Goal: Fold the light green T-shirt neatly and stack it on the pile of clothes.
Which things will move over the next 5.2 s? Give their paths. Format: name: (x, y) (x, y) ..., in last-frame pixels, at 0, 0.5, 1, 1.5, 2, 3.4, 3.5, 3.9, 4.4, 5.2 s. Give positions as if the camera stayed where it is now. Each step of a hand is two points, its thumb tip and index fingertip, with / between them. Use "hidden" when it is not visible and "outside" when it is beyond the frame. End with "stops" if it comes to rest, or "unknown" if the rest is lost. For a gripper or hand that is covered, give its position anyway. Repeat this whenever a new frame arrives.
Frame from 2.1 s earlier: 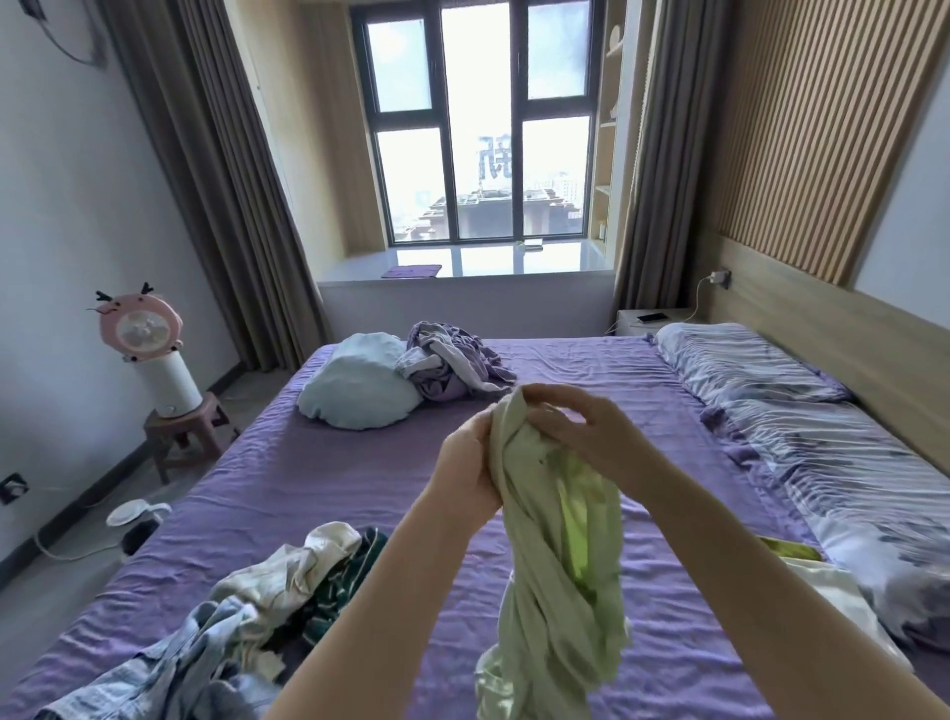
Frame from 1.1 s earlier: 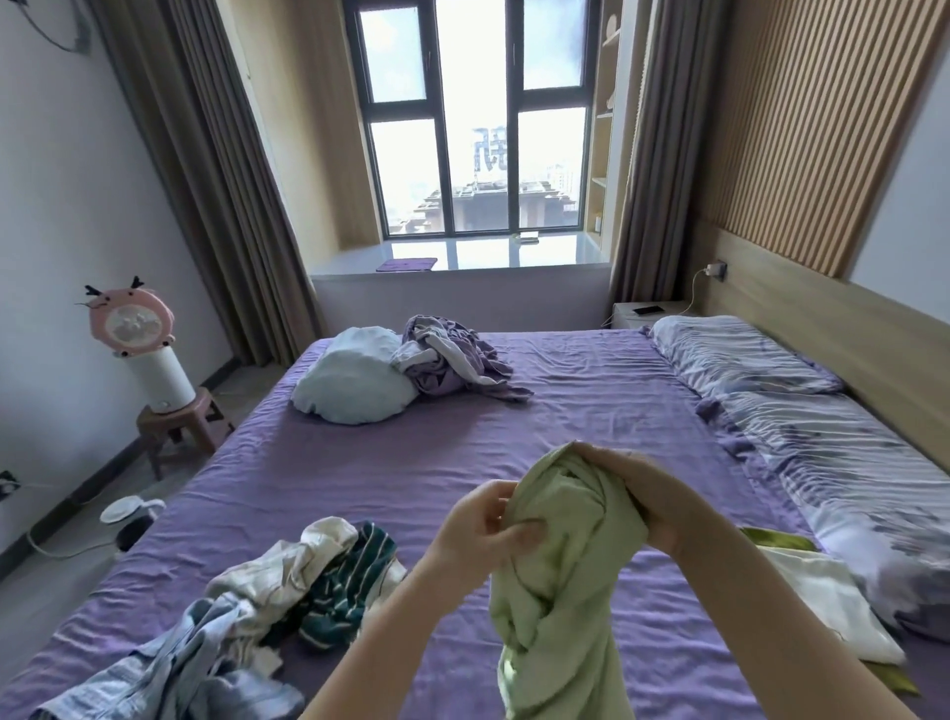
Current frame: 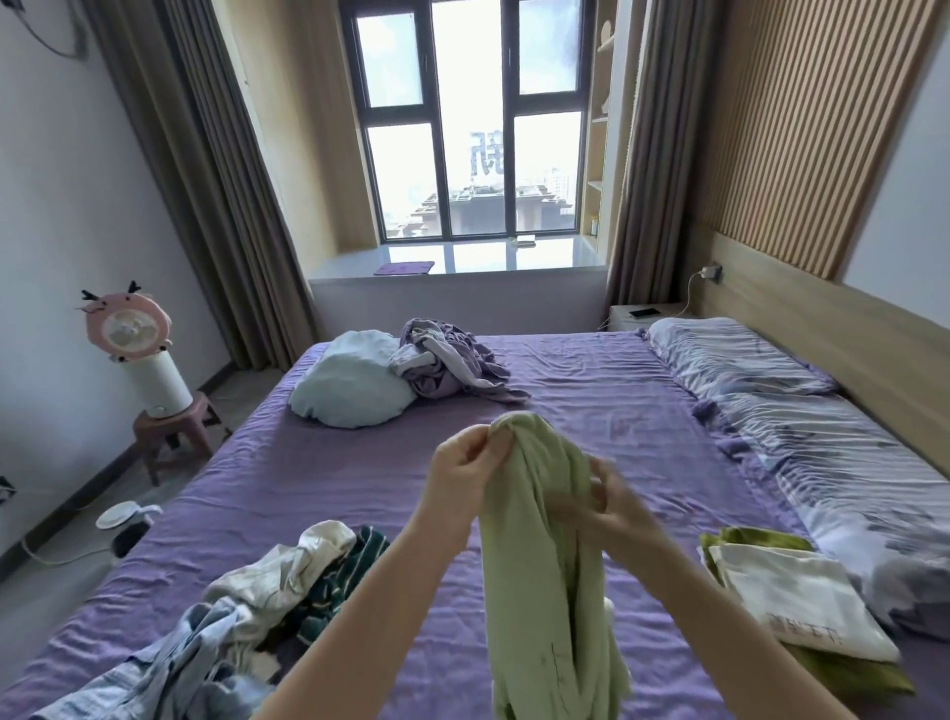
light green T-shirt: (546, 579) (555, 586) (529, 591) (521, 584) (523, 560) (497, 548) (508, 570) (514, 557) (493, 547) (493, 548)
left hand: (509, 433)/(516, 448) (530, 491)/(496, 525) (538, 449)/(511, 464) (531, 513)/(513, 476) (485, 445)/(474, 463) (516, 440)/(510, 440) (543, 469)/(519, 459) (511, 423)/(515, 431) (495, 476)/(482, 473) (464, 415)/(465, 427)
right hand: (545, 497)/(557, 468) (548, 462)/(538, 460) (546, 494)/(552, 485) (531, 432)/(522, 441) (575, 473)/(571, 472) (529, 400)/(537, 405) (516, 406)/(523, 411) (526, 423)/(524, 410) (525, 399)/(523, 400) (534, 444)/(534, 451)

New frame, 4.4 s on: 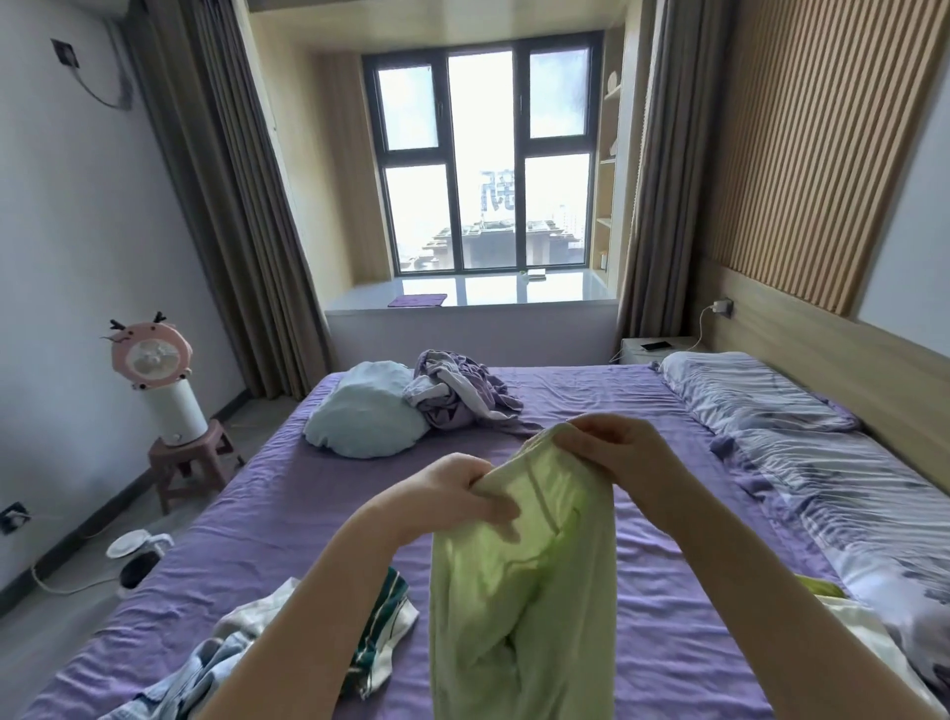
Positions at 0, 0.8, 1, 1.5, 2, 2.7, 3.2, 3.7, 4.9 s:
light green T-shirt: (524, 586) (522, 587) (523, 593) (543, 607) (528, 601) (545, 616) (550, 551) (546, 576) (540, 562)
left hand: (524, 512)/(510, 509) (492, 450)/(493, 462) (476, 472)/(458, 466) (519, 468)/(528, 478) (467, 456)/(474, 470) (517, 454)/(511, 468) (550, 453)/(549, 422) (525, 435)/(536, 440) (534, 487)/(520, 466)
right hand: (554, 436)/(552, 437) (561, 480)/(562, 487) (557, 450)/(557, 459) (549, 504)/(562, 484) (589, 481)/(590, 485) (586, 495)/(583, 484) (589, 415)/(568, 421) (599, 440)/(587, 386) (520, 387)/(513, 393)

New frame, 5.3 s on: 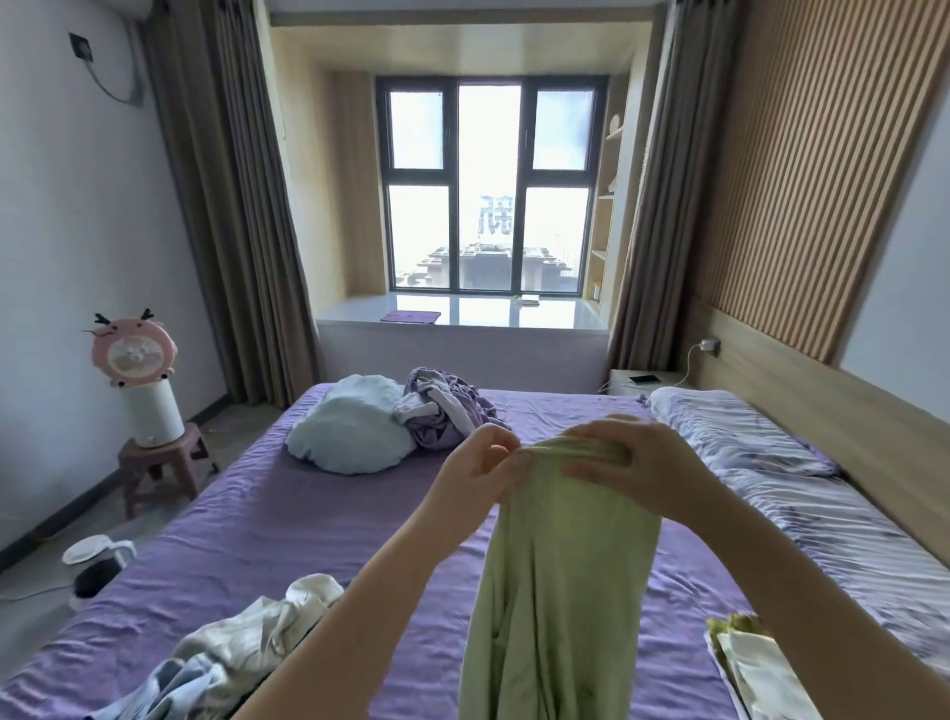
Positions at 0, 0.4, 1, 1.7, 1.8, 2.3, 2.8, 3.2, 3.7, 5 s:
light green T-shirt: (561, 586) (573, 578) (546, 610) (571, 622) (581, 619) (575, 621) (560, 608) (600, 631) (578, 648) (583, 623)
left hand: (526, 454)/(519, 457) (529, 553)/(529, 550) (506, 445)/(524, 462) (531, 546)/(528, 523) (529, 543)/(529, 541) (537, 446)/(544, 456) (506, 469)/(491, 465) (535, 510)/(536, 525) (536, 475)/(530, 490) (544, 486)/(535, 489)
right hand: (563, 462)/(560, 444) (611, 396)/(598, 405) (541, 533)/(546, 497) (527, 453)/(537, 444) (545, 451)/(560, 441) (561, 517)/(585, 487) (583, 458)/(585, 467) (597, 467)/(600, 480) (579, 511)/(573, 523) (596, 481)/(590, 498)

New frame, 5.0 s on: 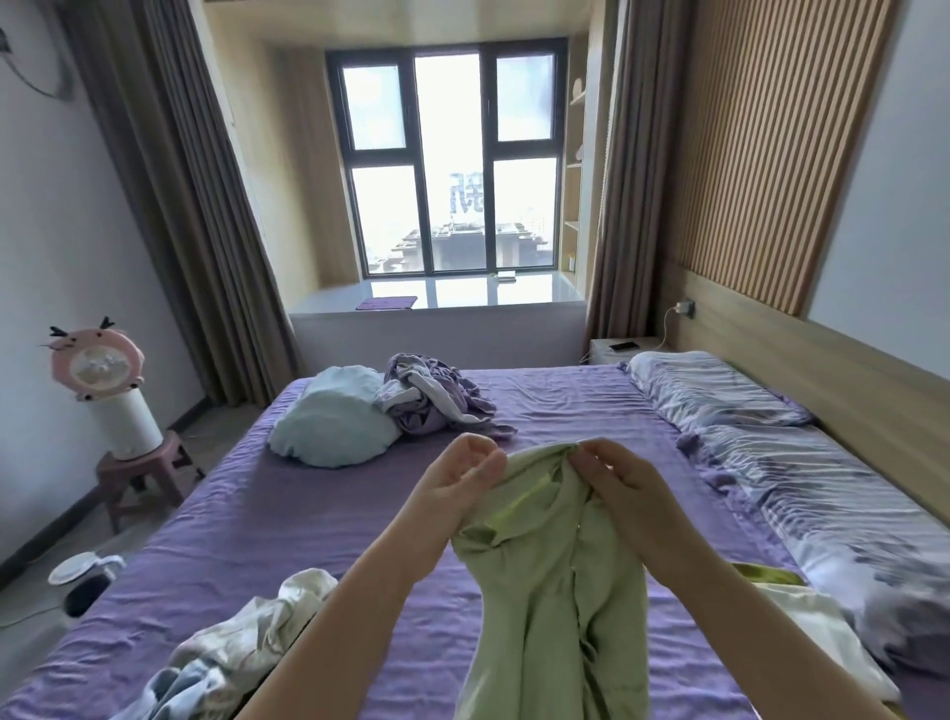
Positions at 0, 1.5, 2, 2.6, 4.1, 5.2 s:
light green T-shirt: (561, 594) (544, 631) (518, 660) (552, 623) (573, 596) outside
left hand: (515, 462)/(506, 466) (476, 530)/(484, 498) (416, 517)/(396, 505) (508, 519)/(525, 511) (443, 480)/(447, 436) (345, 542)/(361, 512)
right hand: (567, 452)/(561, 470) (546, 489)/(542, 459) (600, 463)/(597, 463) (537, 473)/(523, 457) (677, 399)/(674, 404) (693, 455)/(684, 454)

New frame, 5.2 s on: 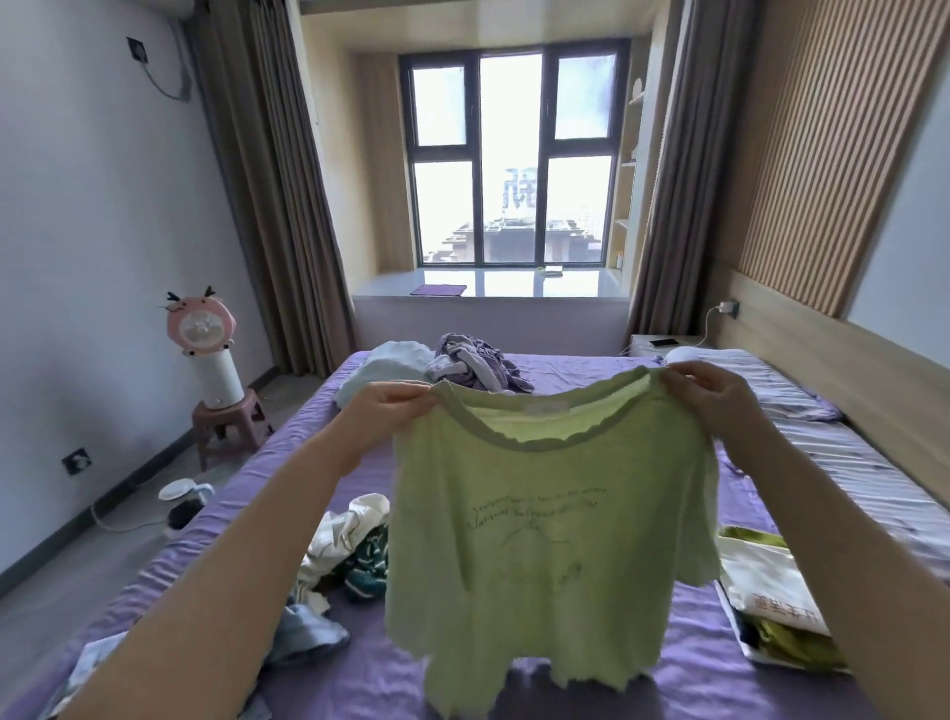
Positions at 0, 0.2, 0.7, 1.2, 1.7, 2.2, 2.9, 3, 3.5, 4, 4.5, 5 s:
light green T-shirt: (546, 542) (527, 565) (517, 608) (547, 645) (550, 637) (537, 637) (540, 581) (541, 576) (534, 582) (560, 572) (558, 568) (563, 557)
left hand: (435, 401)/(443, 390) (401, 384)/(412, 380) (389, 344)/(392, 357) (457, 487)/(460, 496) (478, 555)/(481, 560) (479, 553)/(483, 555) (483, 502)/(482, 507) (479, 493)/(478, 498) (585, 547)/(601, 539) (612, 535)/(613, 533) (603, 528)/(607, 527) (682, 566)/(674, 567)
right hand: (664, 374)/(657, 373) (676, 395)/(672, 400) (724, 376)/(713, 374) (626, 496)/(622, 494) (608, 577)/(603, 572) (583, 608)/(592, 590) (595, 518)/(598, 517) (594, 508)/(597, 508) (623, 584)/(629, 577) (643, 574)/(648, 574) (674, 576)/(672, 565) (668, 581)/(687, 556)

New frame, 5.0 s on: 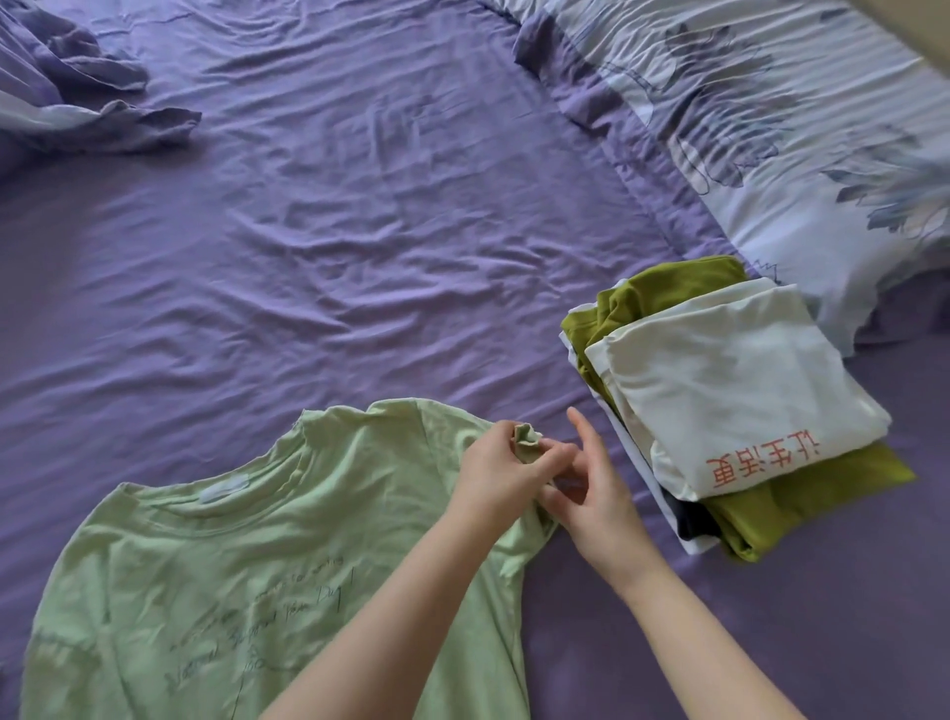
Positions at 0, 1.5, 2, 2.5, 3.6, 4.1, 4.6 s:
light green T-shirt: (289, 609) (292, 650) (292, 608) (292, 596) outside outside outside
left hand: (559, 444)/(544, 444) (464, 488)/(484, 438) (460, 384)/(458, 379) (452, 457)/(449, 441) outside outside outside
right hand: (539, 486)/(566, 413) (548, 549)/(535, 508) (517, 529)/(533, 500) (479, 496)/(492, 452) outside/(18, 669) (23, 626)/outside outside

